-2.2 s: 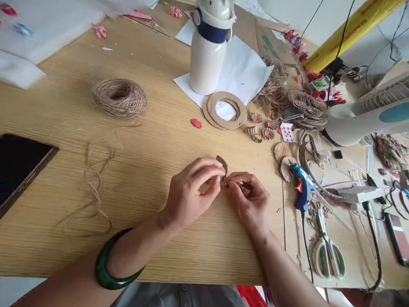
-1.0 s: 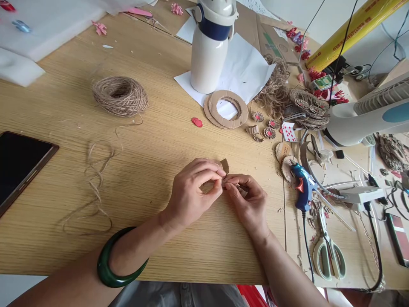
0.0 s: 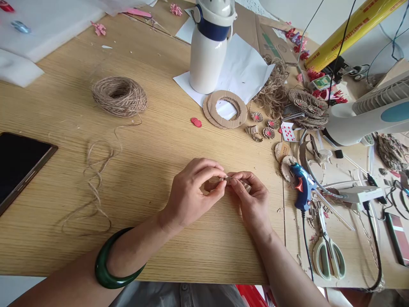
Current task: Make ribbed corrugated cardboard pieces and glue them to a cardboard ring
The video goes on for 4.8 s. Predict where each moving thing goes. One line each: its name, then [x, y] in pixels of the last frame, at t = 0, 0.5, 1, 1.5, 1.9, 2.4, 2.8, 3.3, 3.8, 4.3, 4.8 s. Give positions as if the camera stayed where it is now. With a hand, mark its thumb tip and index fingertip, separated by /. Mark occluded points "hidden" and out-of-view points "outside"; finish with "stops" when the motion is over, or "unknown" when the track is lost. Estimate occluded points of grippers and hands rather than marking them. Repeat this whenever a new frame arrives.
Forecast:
left hand: [223, 178]/[227, 177] [219, 178]/[225, 179] [217, 177]/[225, 180] [217, 177]/[222, 179] [222, 183]/[225, 185] [226, 179]/[222, 176] [223, 180]/[222, 183] [232, 185]/[224, 183] [222, 179]/[221, 185] [227, 178]/[223, 189] [225, 179]/[229, 181]
right hand: [231, 179]/[233, 180] [231, 180]/[231, 180] [230, 184]/[231, 183] [229, 181]/[230, 181] [231, 178]/[233, 179] [233, 178]/[234, 180] [226, 182]/[227, 182] [224, 185]/[226, 185] [223, 186]/[222, 187] [229, 182]/[225, 187] [227, 184]/[226, 187]

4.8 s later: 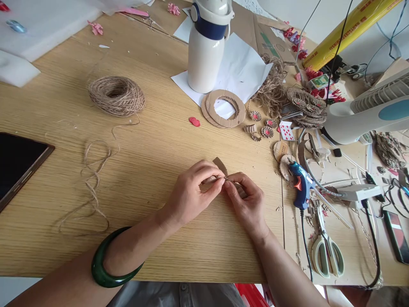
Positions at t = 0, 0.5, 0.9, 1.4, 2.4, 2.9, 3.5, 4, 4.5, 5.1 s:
corrugated cardboard strip: [224, 173] [221, 173] [223, 182] [224, 184] [222, 181] [225, 182] [225, 176] [226, 179] stops
right hand: [225, 183]/[224, 186] [222, 185]/[220, 189] [226, 181]/[224, 186] [227, 180]/[223, 188] [223, 183]/[223, 186] [230, 180]/[228, 188] [225, 183]/[226, 183] [229, 179]/[233, 184] stops

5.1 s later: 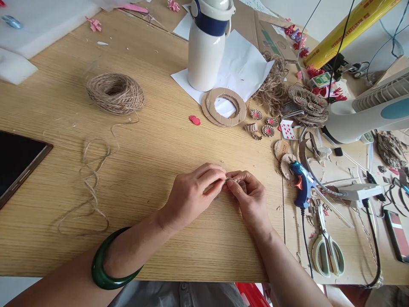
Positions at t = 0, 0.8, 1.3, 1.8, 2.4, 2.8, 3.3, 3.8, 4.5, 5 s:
corrugated cardboard strip: [228, 179] [228, 179] [227, 179] [227, 181] [227, 179] [225, 181] [229, 180] [225, 181] [227, 179] [234, 167]
left hand: [221, 179]/[226, 180] [219, 177]/[225, 177] [220, 177]/[224, 179] [220, 178]/[224, 182] [220, 174]/[225, 175] [223, 177]/[221, 185] [227, 179]/[220, 184] [224, 180]/[220, 188] [222, 179]/[219, 180] [222, 177]/[219, 175]
right hand: [227, 180]/[231, 185] [228, 181]/[231, 186] [228, 181]/[231, 186] [226, 182]/[230, 187] [233, 176]/[234, 178] [229, 181]/[232, 183] [232, 177]/[232, 181] [227, 181]/[228, 184] [232, 177]/[229, 178] [262, 175]/[259, 170]

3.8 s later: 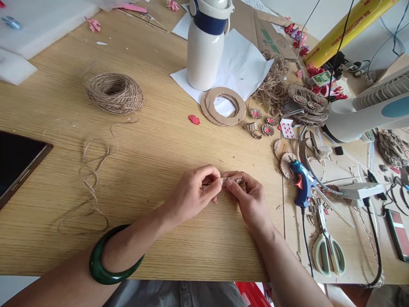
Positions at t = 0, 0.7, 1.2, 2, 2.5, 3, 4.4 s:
corrugated cardboard strip: [224, 180] [226, 178] [234, 166] [227, 170] [224, 170] [221, 167] [222, 170]
scissors with white and green handles: [325, 235] [325, 235] [325, 235] [325, 235] [326, 233] [251, 215] [240, 208]
left hand: [223, 179]/[219, 187] [222, 178]/[219, 179] [221, 176]/[219, 174] [224, 176]/[223, 175] [220, 172]/[225, 173] [217, 169]/[220, 177] [220, 173]/[221, 181]
right hand: [227, 180]/[227, 183] [231, 176]/[229, 177] [261, 174]/[258, 169] [324, 247]/[330, 236] [346, 249]/[311, 224] [263, 237]/[231, 217] [253, 222]/[225, 215]

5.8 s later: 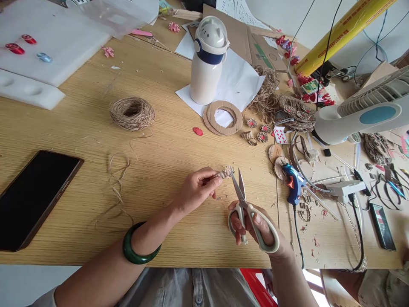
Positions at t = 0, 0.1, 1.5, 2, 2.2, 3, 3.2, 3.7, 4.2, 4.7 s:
corrugated cardboard strip: [223, 173] [222, 173] [224, 180] [223, 179] [224, 179] [225, 180] [227, 182] [232, 185] [223, 169] [226, 167]
scissors with white and green handles: [244, 206] [243, 206] [236, 211] [233, 214] [235, 215] [319, 227] [319, 234] [313, 227] stops
left hand: [223, 179]/[222, 185] [223, 178]/[224, 183] [220, 183]/[219, 195] [220, 181]/[220, 194] [221, 180]/[221, 196] [219, 181]/[228, 190] [223, 183]/[228, 189] [230, 186]/[228, 195] [220, 172]/[219, 181] [222, 178]/[224, 183]
right hand: [253, 216]/[231, 211] [254, 219]/[231, 213] [247, 223]/[225, 221] [239, 222]/[223, 218] [241, 227]/[224, 220] [309, 230]/[316, 225] [312, 238]/[318, 233] [264, 197]/[261, 191] [226, 176]/[226, 172] [226, 176]/[225, 179]

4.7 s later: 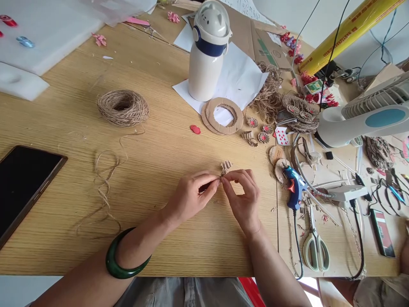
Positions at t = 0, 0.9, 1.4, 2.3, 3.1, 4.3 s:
corrugated cardboard strip: [224, 169] [223, 175] [224, 175] [220, 174] [217, 176] [222, 182]
right hand: [223, 178]/[222, 181] [224, 180]/[224, 178] [233, 174]/[232, 177] [228, 178]/[225, 182] [228, 180]/[227, 183] [228, 177]/[225, 179]

